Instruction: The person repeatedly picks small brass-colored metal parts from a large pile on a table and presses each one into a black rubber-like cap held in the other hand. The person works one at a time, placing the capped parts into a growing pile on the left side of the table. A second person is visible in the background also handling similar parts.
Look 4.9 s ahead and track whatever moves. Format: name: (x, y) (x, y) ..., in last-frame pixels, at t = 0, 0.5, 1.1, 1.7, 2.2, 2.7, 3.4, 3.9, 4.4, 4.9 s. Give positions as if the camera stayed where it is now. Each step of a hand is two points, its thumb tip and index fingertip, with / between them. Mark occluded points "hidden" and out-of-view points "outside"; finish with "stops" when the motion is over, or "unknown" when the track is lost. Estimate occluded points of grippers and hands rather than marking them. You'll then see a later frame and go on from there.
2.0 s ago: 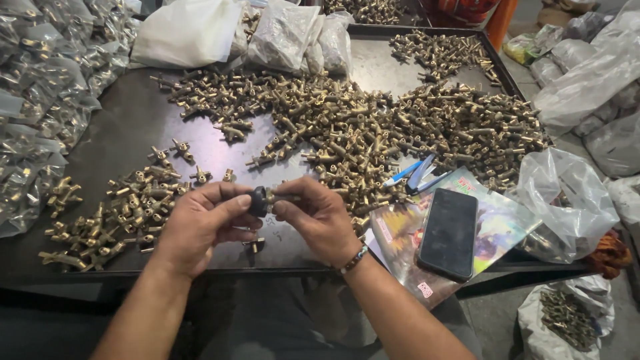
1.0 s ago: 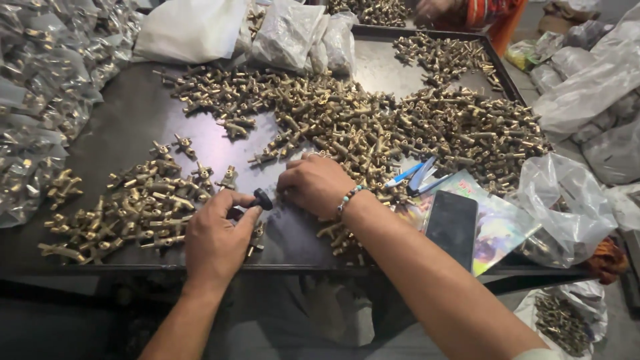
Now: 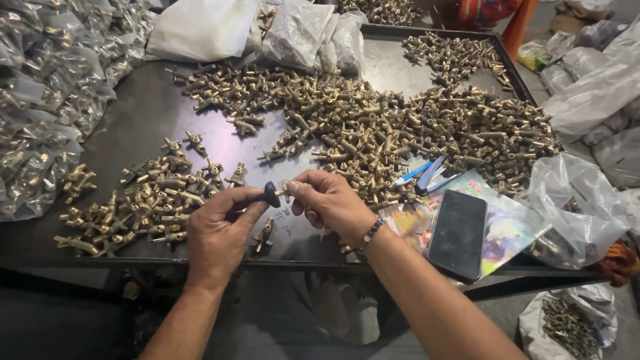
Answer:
black round knob cap: (271, 195) (270, 201) (273, 202) (262, 193) (272, 197) (274, 202) (281, 205) (278, 198) stops
small brass valve: (277, 154) (277, 154) (271, 159) (283, 165) (292, 191) (290, 198) hidden hidden hidden hidden
small brass valve: hidden hidden hidden hidden hidden hidden (321, 193) (304, 191) (298, 198) (296, 199)
left hand: (263, 204)/(260, 194) (262, 209)/(263, 200) (270, 214)/(259, 206) (259, 203)/(250, 195) (267, 207)/(261, 195) (266, 210)/(267, 201) (275, 215)/(266, 208) (271, 208)/(266, 200) (272, 210)/(267, 197) (264, 206)/(268, 198)
right hand: (294, 183)/(291, 194) (281, 193)/(286, 203) (267, 155)/(261, 132) (285, 172)/(290, 163) (300, 186)/(292, 189) (288, 195)/(292, 200) (316, 189)/(312, 173) (307, 200)/(311, 187) (306, 193)/(301, 194) (296, 204)/(293, 196)

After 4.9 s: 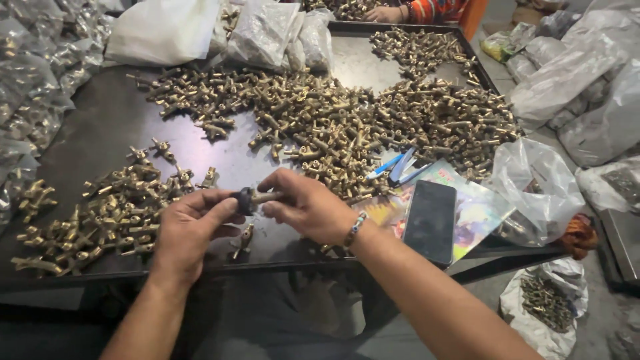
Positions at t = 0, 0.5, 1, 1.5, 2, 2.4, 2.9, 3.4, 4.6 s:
black round knob cap: (245, 201) (230, 190) (253, 203) (253, 201) (255, 203) (251, 201) (245, 204) (245, 194) (255, 199)
small brass valve: hidden hidden hidden (296, 181) (279, 204) (277, 199) (262, 202) hidden hidden
left hand: (235, 206)/(239, 198) (234, 203)/(227, 194) (247, 212)/(241, 204) (245, 210)/(240, 202) (247, 213)/(244, 203) (242, 210)/(238, 199) (234, 205)/(241, 200) (241, 208)/(234, 197) (246, 210)/(240, 198)
right hand: (266, 203)/(264, 195) (281, 157)/(278, 177) (314, 193)/(312, 183) (300, 189)/(307, 181) (278, 210)/(276, 199) (280, 202)/(279, 192) (268, 205)/(266, 197) (282, 171)/(282, 177) (284, 194)/(280, 196)

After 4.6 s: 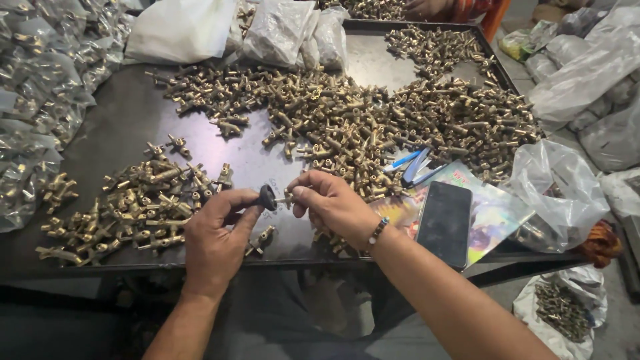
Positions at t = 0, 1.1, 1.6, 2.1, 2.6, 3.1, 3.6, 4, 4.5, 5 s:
small brass valve: hidden hidden hidden hidden hidden (289, 177) (288, 193) (286, 201) (292, 200) hidden
left hand: (258, 207)/(253, 196) (254, 206)/(258, 200) (258, 209)/(252, 197) (264, 214)/(254, 207) (265, 217)/(256, 209) (258, 206)/(250, 196) (260, 209)/(254, 197) (261, 212)/(258, 199) (265, 215)/(260, 202) (269, 217)/(262, 207)
right hand: (296, 192)/(291, 195) (278, 197)/(276, 199) (297, 161)/(297, 182) (319, 174)/(310, 165) (314, 174)/(306, 165) (295, 180)/(293, 170) (298, 185)/(290, 191) (289, 198)/(281, 198) (294, 183)/(296, 203) (314, 176)/(307, 163)

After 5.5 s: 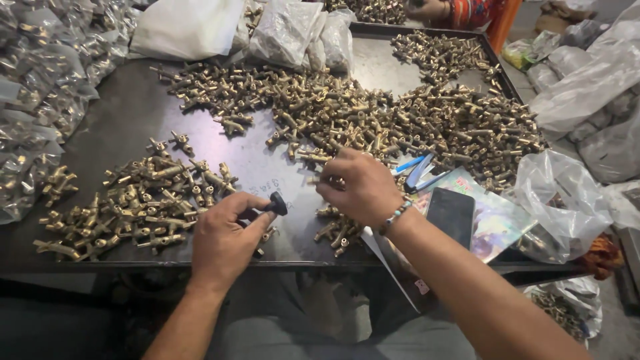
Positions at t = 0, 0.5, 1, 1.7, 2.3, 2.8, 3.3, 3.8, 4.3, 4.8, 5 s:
black round knob cap: (277, 204) (275, 200) (276, 202) (279, 201) (275, 202) (275, 201) (279, 204) (277, 203) (260, 193) (250, 184) (260, 190)
small brass valve: (324, 181) (304, 186) (295, 195) (294, 197) hidden hidden hidden hidden hidden hidden hidden
small brass valve: hidden hidden hidden hidden (319, 207) (304, 184) (301, 199) (294, 201) (190, 161) hidden hidden
small brass valve: (266, 239) (266, 239) (266, 239) (266, 239) (266, 239) (266, 239) (266, 239) (266, 239) (266, 239) (263, 216) (290, 189)
left hand: (271, 215)/(265, 205) (267, 212)/(263, 202) (270, 214)/(266, 202) (271, 212)/(265, 200) (268, 213)/(262, 203) (269, 210)/(266, 202) (268, 211)/(267, 200) (269, 212)/(266, 200) (258, 203)/(248, 196) (249, 197)/(239, 188) (255, 202)/(247, 191)
right hand: (321, 187)/(324, 181) (308, 174)/(308, 178) (301, 185)/(302, 195) (298, 187)/(302, 203) (316, 212)/(318, 194) (311, 178)/(314, 176) (302, 203)/(297, 194) (297, 197)/(295, 193) (278, 164)/(282, 134) (275, 222)/(273, 212) (296, 191)/(294, 183)

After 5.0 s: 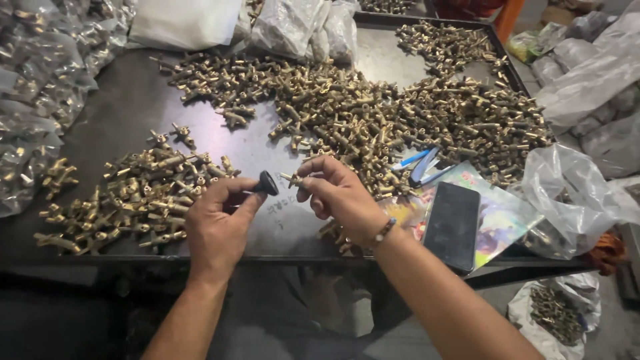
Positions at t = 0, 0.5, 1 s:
black round knob cap: (267, 183) (281, 194) (289, 200)
small brass valve: (298, 181) (302, 190) (305, 196)
left hand: (262, 194)/(254, 183) (273, 203)/(270, 190) (279, 209)/(275, 195)
right hand: (303, 184)/(301, 176) (310, 183)/(302, 187) (304, 192)/(299, 196)

